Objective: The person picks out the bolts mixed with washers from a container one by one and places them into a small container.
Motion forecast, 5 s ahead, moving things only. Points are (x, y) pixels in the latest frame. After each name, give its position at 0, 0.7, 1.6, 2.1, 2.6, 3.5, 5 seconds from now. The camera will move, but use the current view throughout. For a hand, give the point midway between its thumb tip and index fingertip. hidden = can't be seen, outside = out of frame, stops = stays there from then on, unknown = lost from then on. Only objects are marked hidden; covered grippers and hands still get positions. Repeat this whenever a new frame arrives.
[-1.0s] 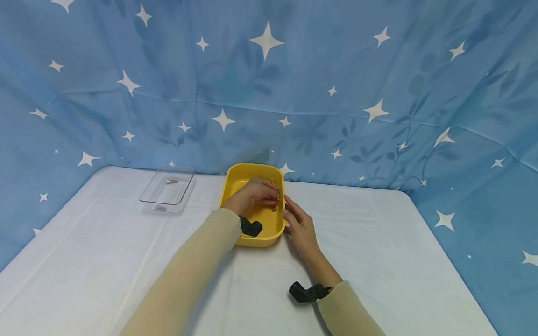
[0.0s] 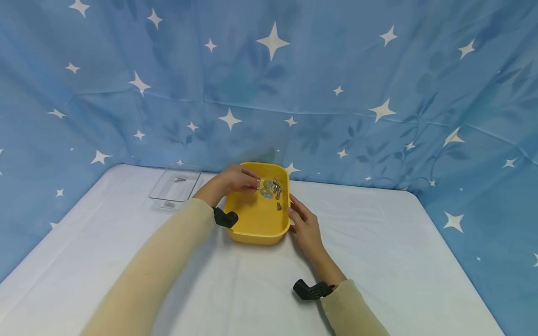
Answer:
silver metal bolt: (258, 185) (226, 172) (187, 179) (189, 181) hidden hidden (180, 180)
left hand: (263, 182) (229, 172) (192, 178) (192, 182) (197, 183) (217, 165) (282, 189)

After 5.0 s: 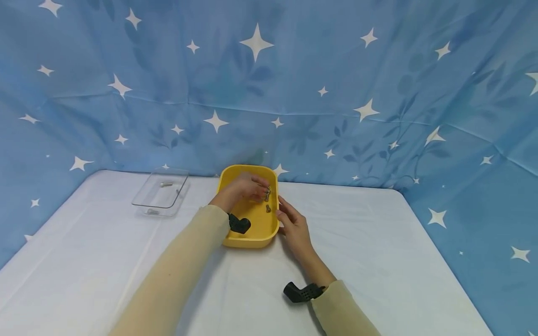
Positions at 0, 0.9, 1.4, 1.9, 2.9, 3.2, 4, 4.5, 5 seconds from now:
silver metal bolt: (267, 198) (267, 198) (267, 198) (268, 202) (272, 199) (271, 194) (250, 191) (225, 180) (198, 174)
left hand: (271, 189) (273, 194) (273, 198) (272, 199) (276, 199) (276, 196) (256, 188) (230, 181) (204, 175)

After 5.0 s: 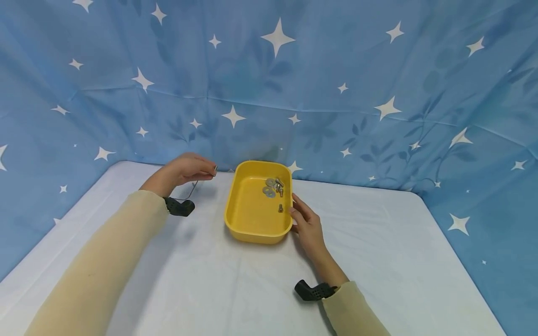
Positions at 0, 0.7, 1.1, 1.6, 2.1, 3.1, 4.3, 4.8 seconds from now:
silver metal bolt: (215, 169) (195, 177) (194, 180) (192, 184) (189, 185) (182, 186) stops
left hand: (220, 170) (199, 178) (197, 182) (197, 177) (227, 168) (276, 192) (284, 202) (289, 205)

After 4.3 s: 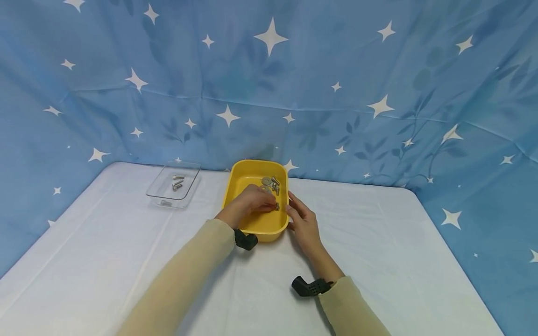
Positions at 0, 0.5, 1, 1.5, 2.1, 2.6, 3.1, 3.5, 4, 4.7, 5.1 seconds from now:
short silver metal bolt: (277, 206) (280, 206) (281, 207) (278, 204) (259, 191) (238, 177) (208, 166) (192, 165) (192, 172) (191, 180) hidden
left hand: (279, 201) (285, 204) (286, 206) (282, 205) (263, 192) (242, 177) (213, 166) (195, 164) (195, 174) (194, 180) (194, 175)

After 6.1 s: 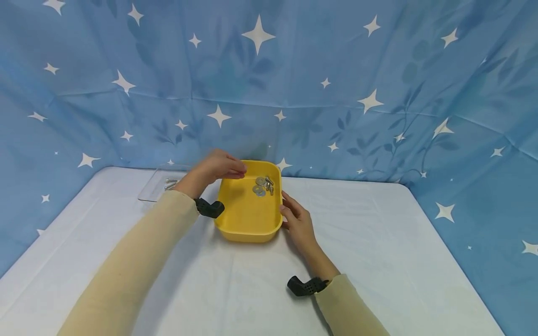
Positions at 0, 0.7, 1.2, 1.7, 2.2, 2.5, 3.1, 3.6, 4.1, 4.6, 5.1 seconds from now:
silver metal bolt: (272, 190) (272, 190) (272, 190) (272, 190) (275, 191) (275, 189) (264, 184) (254, 179) (220, 170) (192, 168) (182, 173)
left hand: (250, 168) (275, 177) (274, 183) (275, 187) (278, 189) (279, 189) (278, 188) (259, 179) (226, 169) (199, 168) (187, 175)

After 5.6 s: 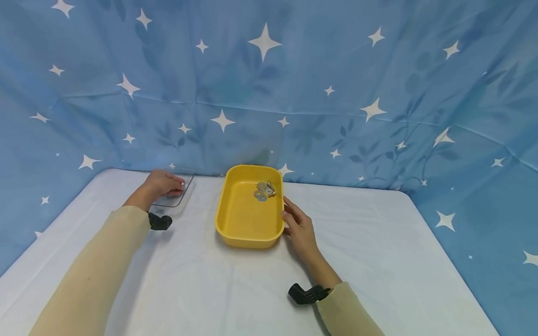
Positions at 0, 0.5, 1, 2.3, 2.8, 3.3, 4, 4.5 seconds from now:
left hand: (187, 185) (187, 185) (194, 171) (271, 179) (276, 185) (275, 191) (279, 197) (278, 194)

